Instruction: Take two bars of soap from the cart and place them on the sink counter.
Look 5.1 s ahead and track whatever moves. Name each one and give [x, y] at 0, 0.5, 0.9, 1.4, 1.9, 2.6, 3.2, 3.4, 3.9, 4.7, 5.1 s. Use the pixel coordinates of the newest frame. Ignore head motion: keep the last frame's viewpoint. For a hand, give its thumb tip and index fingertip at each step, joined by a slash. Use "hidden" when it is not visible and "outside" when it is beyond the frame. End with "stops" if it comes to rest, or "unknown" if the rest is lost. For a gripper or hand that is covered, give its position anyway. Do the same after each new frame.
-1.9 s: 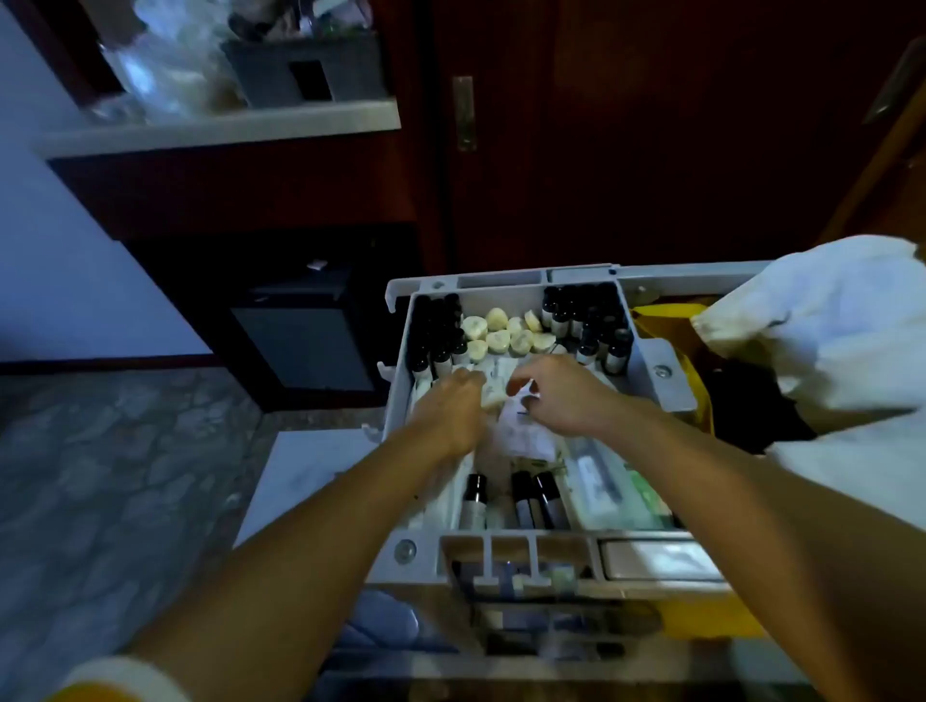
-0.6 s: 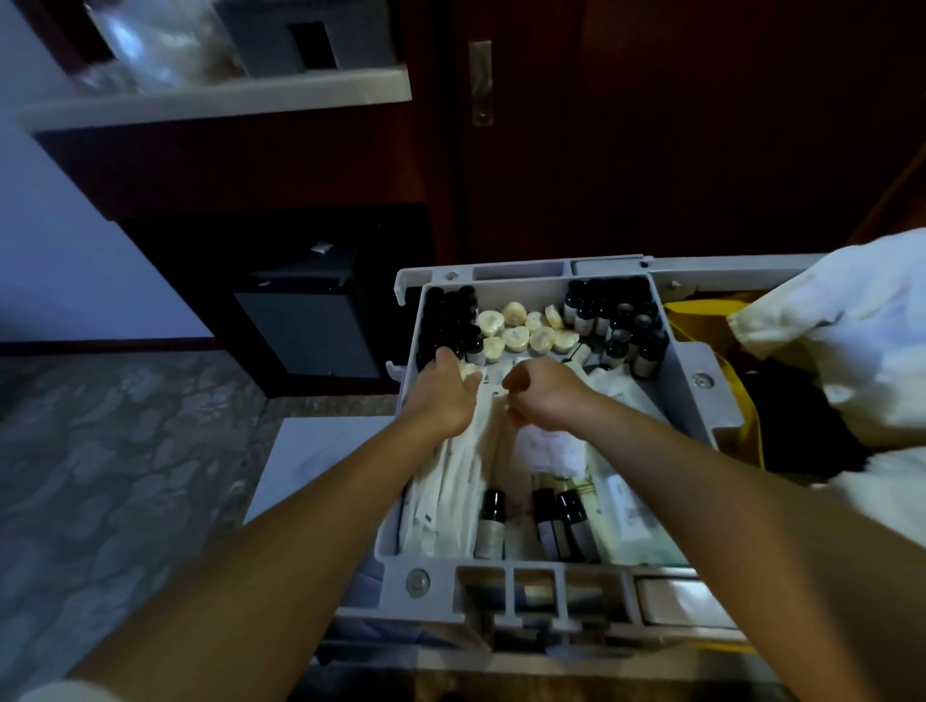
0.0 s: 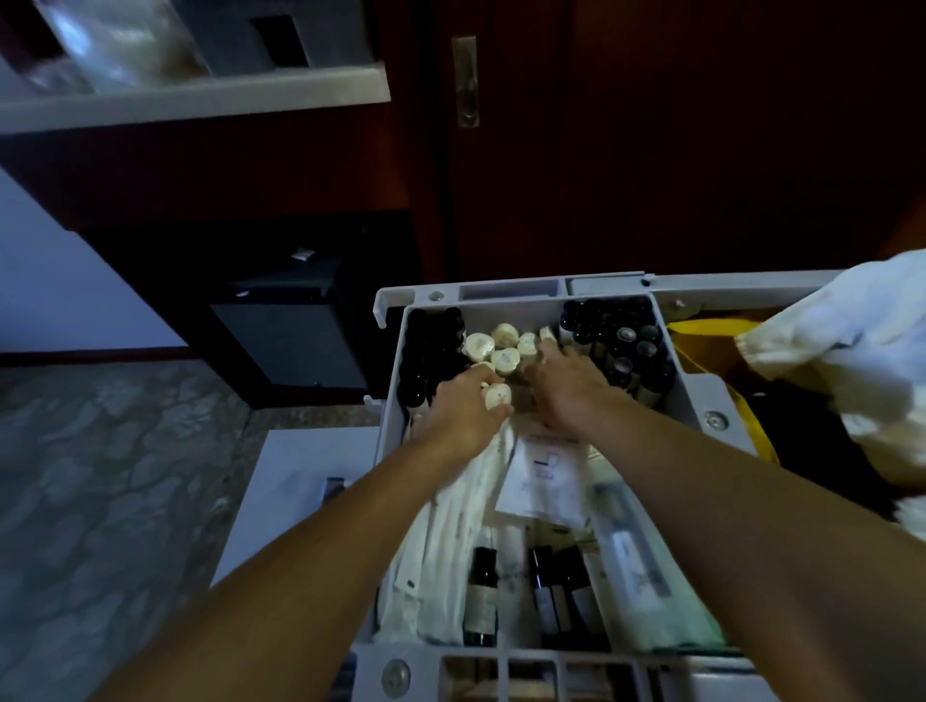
small round wrapped soap: [496, 395] [482, 394] [478, 410] [449, 550] outside hidden hidden hidden hidden hidden hidden
small round wrapped soap: hidden hidden [546, 421] [558, 609] outside hidden hidden hidden hidden hidden hidden
left hand: [510, 405]/[504, 391] [495, 406]/[491, 385] [495, 441]/[486, 402] [499, 601]/[467, 556] outside unknown
right hand: [535, 395]/[526, 369] [527, 394]/[524, 366] [533, 452]/[513, 404] [533, 620]/[516, 541] outside unknown

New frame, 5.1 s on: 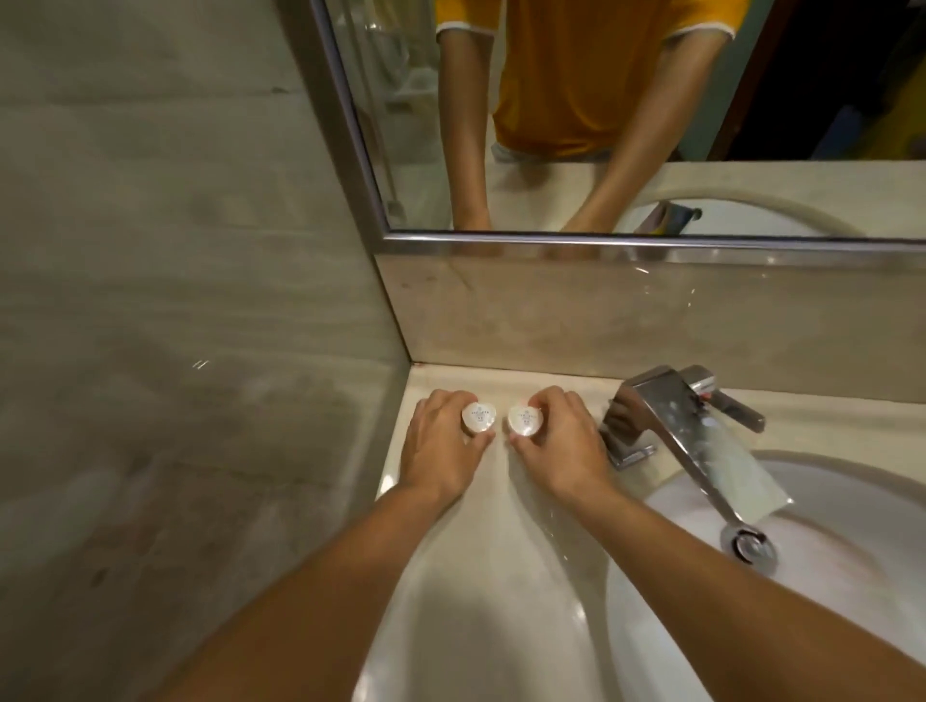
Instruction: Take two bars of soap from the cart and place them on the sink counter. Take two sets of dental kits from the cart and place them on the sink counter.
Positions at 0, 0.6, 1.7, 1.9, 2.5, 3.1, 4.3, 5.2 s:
small round wrapped soap: [479, 417] [443, 390] [429, 429] [429, 436] [429, 436] [429, 436] hidden hidden
small round wrapped soap: [525, 420] [490, 391] [437, 388] [437, 388] [437, 388] [437, 388] hidden hidden
left hand: [490, 428]/[477, 401] [450, 399]/[433, 375] [413, 449]/[411, 415] [418, 455]/[416, 421] outside/[655, 575] unknown
right hand: [509, 428]/[529, 407] [481, 401]/[496, 377] [422, 444]/[448, 412] [467, 449]/[488, 419] outside/[897, 582] unknown

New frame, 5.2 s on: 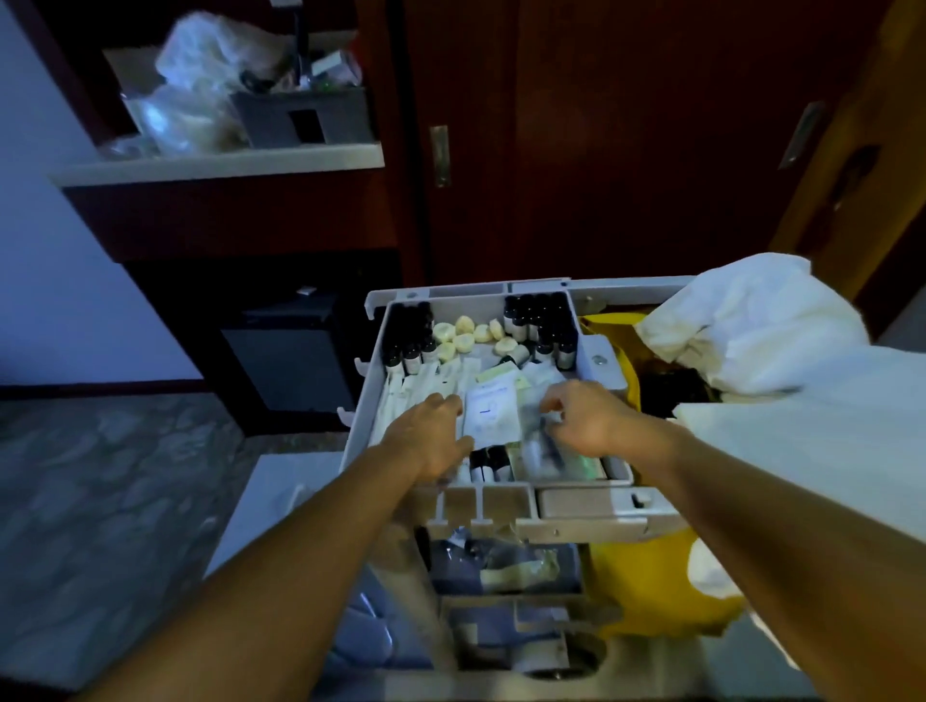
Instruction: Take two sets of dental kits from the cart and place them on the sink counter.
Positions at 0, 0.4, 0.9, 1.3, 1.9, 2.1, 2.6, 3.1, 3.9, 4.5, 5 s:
long white dental kit packet: hidden hidden [437, 383] [472, 403] [475, 382] [470, 380] [456, 408] [392, 612] outside hidden hidden
long white dental kit packet: hidden hidden hidden [416, 381] [422, 395] [408, 379] [401, 439] [260, 691] outside hidden hidden
left hand: [473, 435]/[461, 406] [448, 419]/[434, 392] [446, 376]/[437, 392] [444, 422]/[417, 396] [419, 354]/[433, 363] [423, 322]/[428, 348] [395, 384]/[416, 366] [321, 511]/[311, 546] outside unknown
right hand: [550, 431]/[543, 410] [510, 393]/[510, 385] [447, 367]/[450, 389] [462, 382]/[462, 382] [467, 352]/[471, 355] [462, 353]/[462, 356] [448, 371]/[440, 369] [375, 547]/[363, 538] outside unknown

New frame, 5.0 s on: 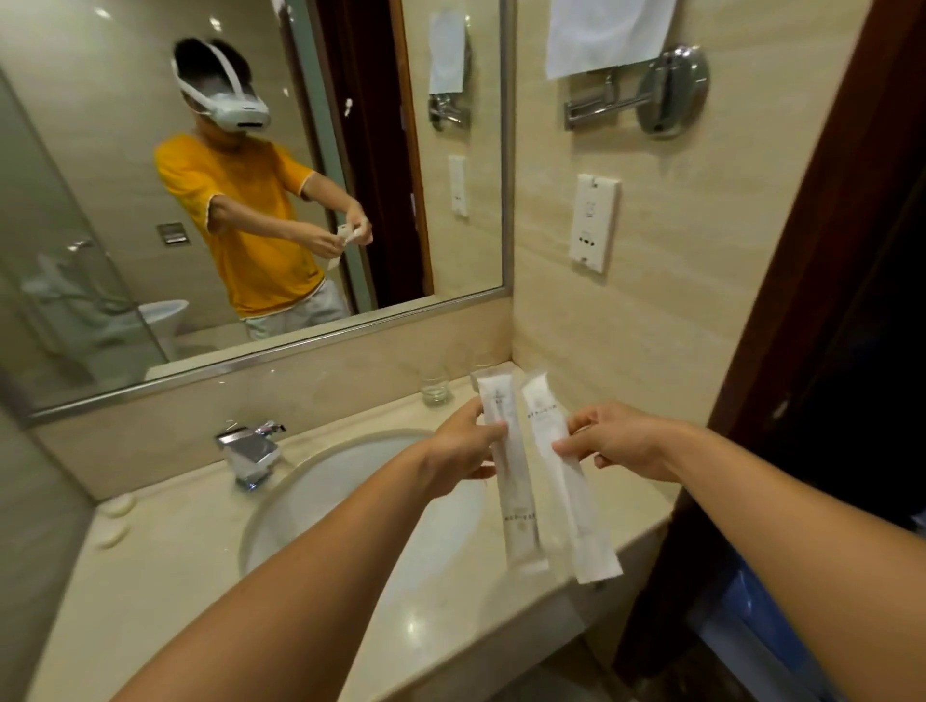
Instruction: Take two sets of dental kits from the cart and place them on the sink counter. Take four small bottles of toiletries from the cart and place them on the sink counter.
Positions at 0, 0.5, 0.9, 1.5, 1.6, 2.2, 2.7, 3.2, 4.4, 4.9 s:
long white dental kit packet: [567, 476] [515, 433] [520, 411] [527, 406] [524, 405] [519, 398] [514, 389] stops
long white dental kit packet: [511, 470] [480, 469] [480, 449] [487, 450] [484, 447] [480, 438] [459, 413] [467, 413] stops
left hand: [505, 423]/[517, 407] [467, 436]/[474, 426] [475, 405]/[480, 394] [480, 405]/[464, 400] [479, 402]/[464, 390] [498, 406]/[476, 391] [500, 410]/[483, 391] [499, 406]/[480, 390] [782, 523]/[748, 460] outside
right hand: [556, 450]/[556, 451] [507, 424]/[498, 414] [512, 401]/[509, 398] [523, 403]/[529, 393] [523, 403]/[528, 393] [514, 398]/[518, 386] [530, 409]/[517, 393] [527, 388]/[526, 376] [851, 517]/[844, 449] outside

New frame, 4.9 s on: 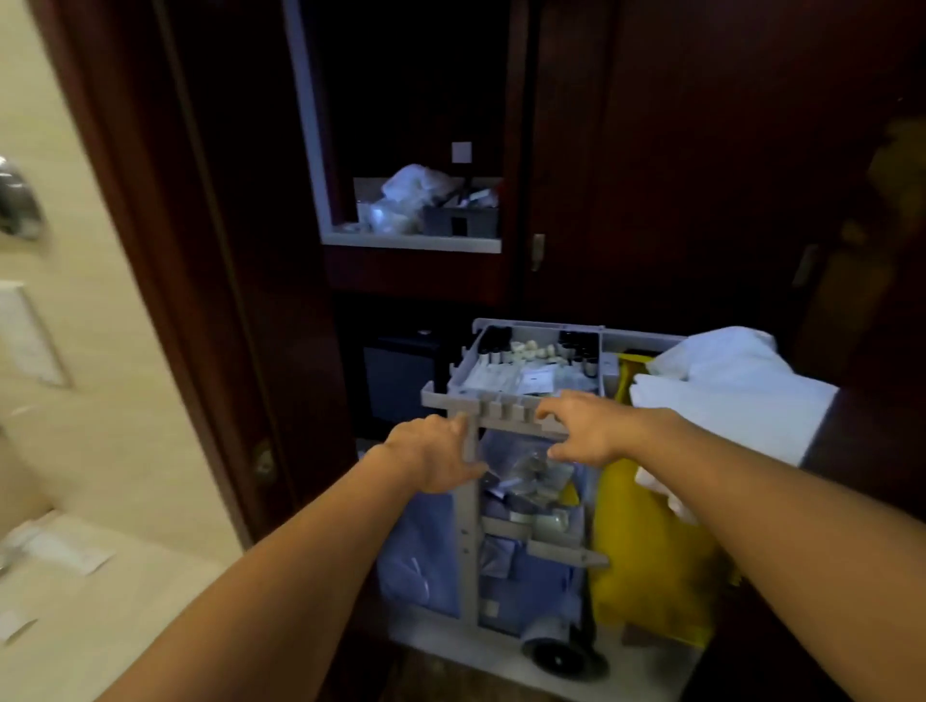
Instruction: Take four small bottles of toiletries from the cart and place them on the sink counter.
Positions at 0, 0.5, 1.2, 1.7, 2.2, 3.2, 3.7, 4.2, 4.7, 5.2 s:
small dark toiletry bottle: hidden hidden [562, 360] [562, 360] [563, 359] [552, 320] [542, 327] [517, 327] [482, 355] [395, 401]
small dark toiletry bottle: hidden hidden hidden hidden [575, 349] [566, 329] [560, 325] [538, 325] [500, 360] [416, 399]
left hand: [486, 465]/[464, 429] [536, 400]/[521, 383] [532, 363]/[528, 356] [555, 357]/[552, 352] [559, 357]/[551, 360] [556, 314]/[556, 319] [544, 321]/[550, 323] [518, 325]/[527, 326] [483, 349]/[493, 347] [395, 384]/[406, 388]
right hand: [547, 449]/[536, 406] [597, 406]/[594, 389] [579, 373]/[580, 371] [590, 356]/[581, 343] [581, 352]/[574, 347] [570, 330]/[566, 328] [560, 324]/[552, 324] [536, 324]/[535, 318] [495, 360]/[490, 353] [410, 396]/[403, 394]

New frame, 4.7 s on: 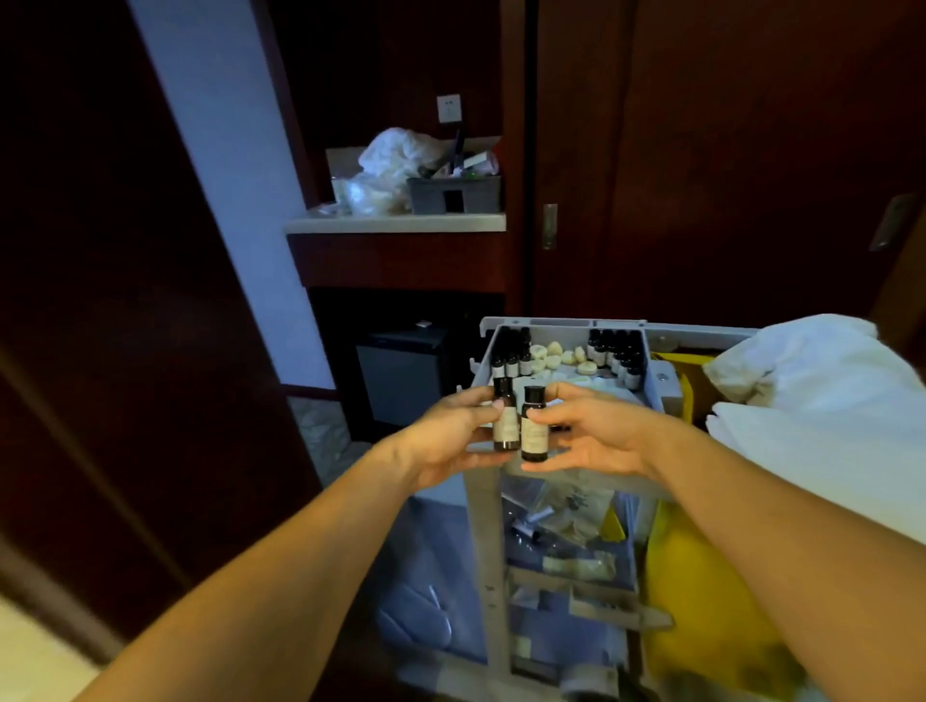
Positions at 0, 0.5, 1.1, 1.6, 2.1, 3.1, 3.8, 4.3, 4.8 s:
small dark toiletry bottle: [505, 415] [369, 546] outside hidden hidden outside outside stops
small dark toiletry bottle: [534, 424] [407, 536] outside hidden hidden outside outside stops
left hand: [505, 407]/[519, 399] [367, 514]/[389, 510] outside unknown
right hand: [525, 423]/[516, 409] [396, 532]/[385, 519] outside unknown

